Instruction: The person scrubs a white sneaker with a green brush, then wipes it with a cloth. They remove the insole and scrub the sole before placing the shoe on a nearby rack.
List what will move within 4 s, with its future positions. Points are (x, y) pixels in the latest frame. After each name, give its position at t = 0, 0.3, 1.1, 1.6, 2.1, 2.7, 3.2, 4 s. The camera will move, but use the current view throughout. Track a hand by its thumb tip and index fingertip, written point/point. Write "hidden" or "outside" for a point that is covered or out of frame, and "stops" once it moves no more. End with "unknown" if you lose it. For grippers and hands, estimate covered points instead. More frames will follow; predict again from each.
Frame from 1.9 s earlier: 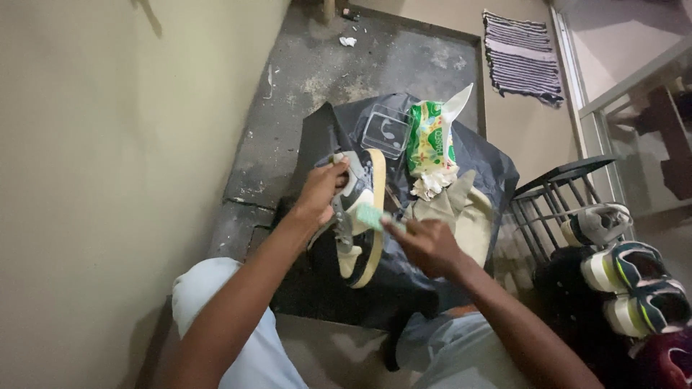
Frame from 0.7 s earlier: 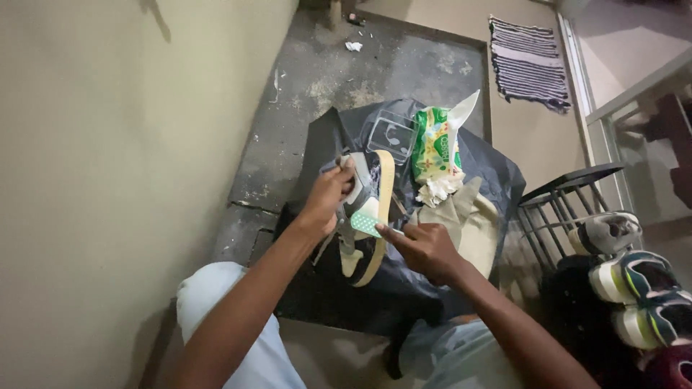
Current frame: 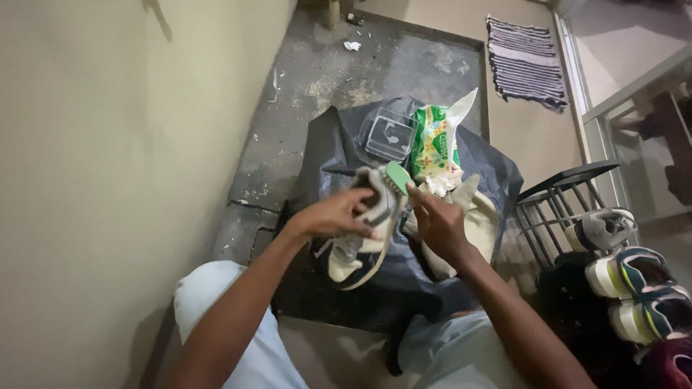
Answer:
white, black and grey sneaker: (361, 230) (360, 235) (363, 209) (370, 219) (368, 221) (368, 221) (364, 223) (330, 181)
green scrubbing brush: (402, 182) (391, 195) (388, 225) (394, 207) (401, 192) (400, 203) (396, 204) (376, 248)
left hand: (382, 242)/(374, 193) (379, 238)/(382, 195) (362, 199)/(348, 164) (364, 189)/(348, 169) (373, 186)/(370, 167) (361, 202)/(372, 175) (377, 191)/(372, 169) (324, 149)/(323, 134)
right hand: (413, 201)/(403, 184) (404, 216)/(393, 204) (399, 242)/(391, 231) (407, 226)/(397, 213) (412, 210)/(402, 200) (412, 228)/(404, 209) (407, 228)/(398, 207) (399, 259)/(380, 254)

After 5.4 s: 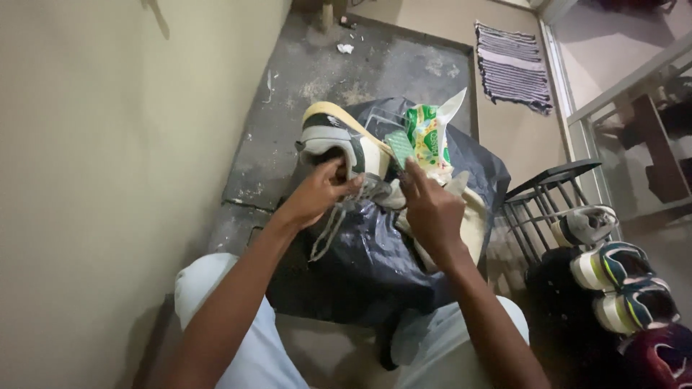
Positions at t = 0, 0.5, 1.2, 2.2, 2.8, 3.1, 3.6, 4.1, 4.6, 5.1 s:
white, black and grey sneaker: (351, 158) (374, 163) (358, 153) (359, 170) (367, 167) (366, 167) (367, 169) (362, 154) (359, 159) (339, 151)
green scrubbing brush: (404, 155) (405, 166) (410, 158) (372, 165) (404, 157) (407, 150) (386, 161) (351, 192) (400, 148) (406, 170)
left hand: (367, 175)/(367, 164) (362, 173)/(358, 154) (337, 158)/(337, 155) (366, 162)/(360, 177) (354, 162)/(350, 175) (355, 160)/(352, 175) (354, 168)/(358, 182) (319, 159)/(331, 163) (324, 161)/(339, 160) (310, 158)/(318, 151)
right hand: (411, 182)/(404, 161) (410, 195)/(408, 171) (416, 186)/(416, 164) (389, 193)/(386, 176) (412, 188)/(408, 171) (415, 180)/(414, 162) (397, 191)/(396, 177) (373, 221)/(362, 211) (418, 177)/(415, 163) (415, 185)/(424, 180)

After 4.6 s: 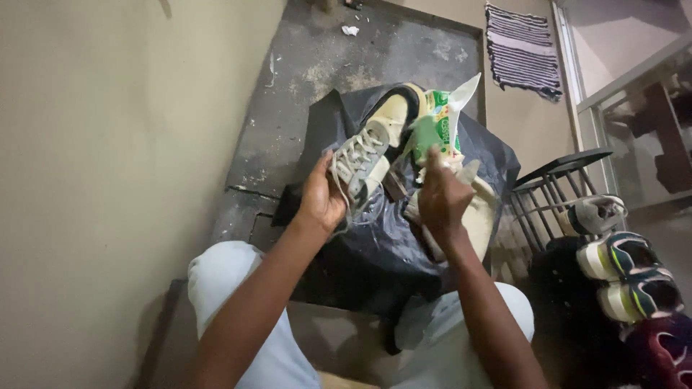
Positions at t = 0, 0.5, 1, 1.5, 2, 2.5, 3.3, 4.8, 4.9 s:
white, black and grey sneaker: (370, 147) (351, 139) (352, 133) (352, 169) (365, 215) (378, 227) (364, 202) (376, 200) (370, 194)
green scrubbing brush: (429, 139) (427, 161) (428, 202) stops
beige cloth: (470, 214) (470, 214) (470, 214) (476, 231) (492, 211) (445, 181) (418, 196) (425, 220) (418, 220)
left hand: (333, 149)/(349, 148) (321, 147)/(329, 139) (311, 142)/(328, 135) (356, 161)/(357, 155) (376, 171)/(361, 203) (380, 181)/(371, 205) (356, 148)/(361, 156) (330, 133)/(358, 165) (325, 124)/(350, 152)
right hand: (431, 166)/(428, 152) (426, 174)/(435, 169) (452, 168)/(457, 171) (442, 210)/(455, 203) (476, 171)/(482, 179) (398, 195)/(389, 183) (384, 225)/(381, 211) (396, 200)/(388, 198) (397, 200)/(390, 199)

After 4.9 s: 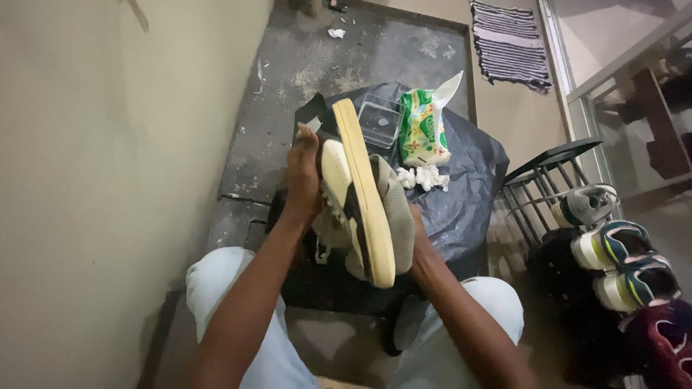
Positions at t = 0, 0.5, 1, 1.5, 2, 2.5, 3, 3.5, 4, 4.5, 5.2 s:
white, black and grey sneaker: (351, 194) (331, 157) (315, 147) (333, 155) (333, 163) (327, 160) (331, 161) (369, 156) (380, 146) (358, 205) (345, 201)
beige cloth: (393, 218) (385, 231) (394, 224) (397, 199) (389, 194) (430, 214) (463, 216) (443, 213) stops
left hand: (302, 127)/(330, 154) (264, 120)/(292, 126) (299, 139)/(303, 168) (352, 162)/(339, 187) (330, 166)/(338, 169) (286, 138)/(295, 134) (272, 149)/(282, 146) (321, 157)/(323, 154) (339, 157)/(358, 154) (340, 203)/(333, 189) (336, 213)/(328, 201)
right hand: (381, 199)/(375, 199) (404, 201)/(396, 201) (429, 192)/(420, 194) (401, 202)/(396, 199) (377, 210)/(376, 197) (470, 198)/(466, 197) (486, 183)/(488, 182) (354, 220)/(370, 191) (375, 196)/(390, 184) (382, 211)/(387, 210) (388, 215)/(386, 206)

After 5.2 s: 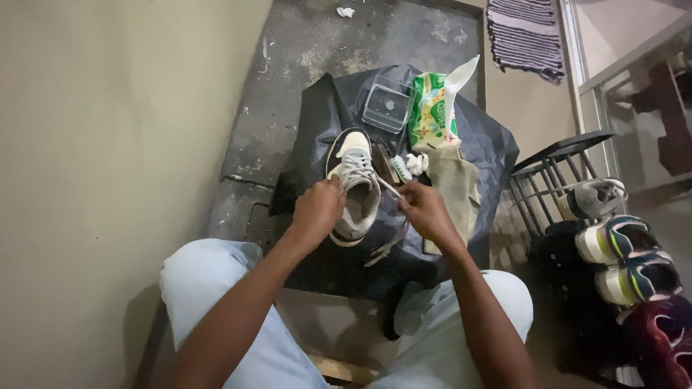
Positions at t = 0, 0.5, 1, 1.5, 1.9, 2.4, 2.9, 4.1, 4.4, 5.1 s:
white, black and grey sneaker: (353, 186) (354, 185) (353, 187) (354, 188) (354, 187) (354, 186) (357, 181) (508, 151) (682, 145) outside
left hand: (343, 197)/(335, 185) (349, 193)/(352, 175) (350, 188)/(345, 169) (349, 191)/(334, 188) (351, 192)/(331, 188) (346, 189)/(332, 191) (345, 183)/(333, 187) (465, 166)/(455, 146) (559, 149)/(552, 140) (592, 138)/(581, 138)
right hand: (396, 201)/(395, 192) (373, 196)/(376, 166) (363, 206)/(375, 191) (366, 201)/(378, 188) (370, 194)/(385, 186) (362, 203)/(374, 190) (363, 203)/(374, 191) (498, 178)/(513, 168) (586, 169)/(588, 168) (601, 158)/(608, 163)

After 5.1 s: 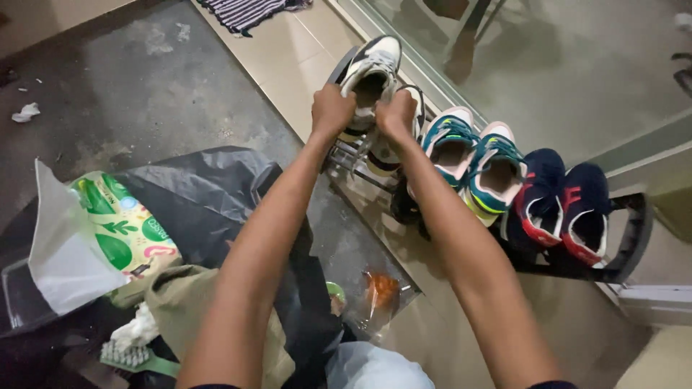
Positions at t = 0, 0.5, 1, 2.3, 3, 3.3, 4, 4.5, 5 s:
white, black and grey sneaker: (368, 82) (356, 96) (218, 256) stops
white, black and grey sneaker: (398, 130) (398, 130) (397, 134) (336, 162) outside outside outside outside outside
left hand: (350, 94)/(345, 97) (349, 103)/(341, 106) (388, 117)/(387, 117) (316, 153)/(298, 124) outside outside outside outside outside
right hand: (376, 105)/(387, 105) (358, 115)/(369, 117) (388, 155)/(381, 168) (329, 204)/(318, 237) (74, 365)/(121, 336) outside outside outside outside

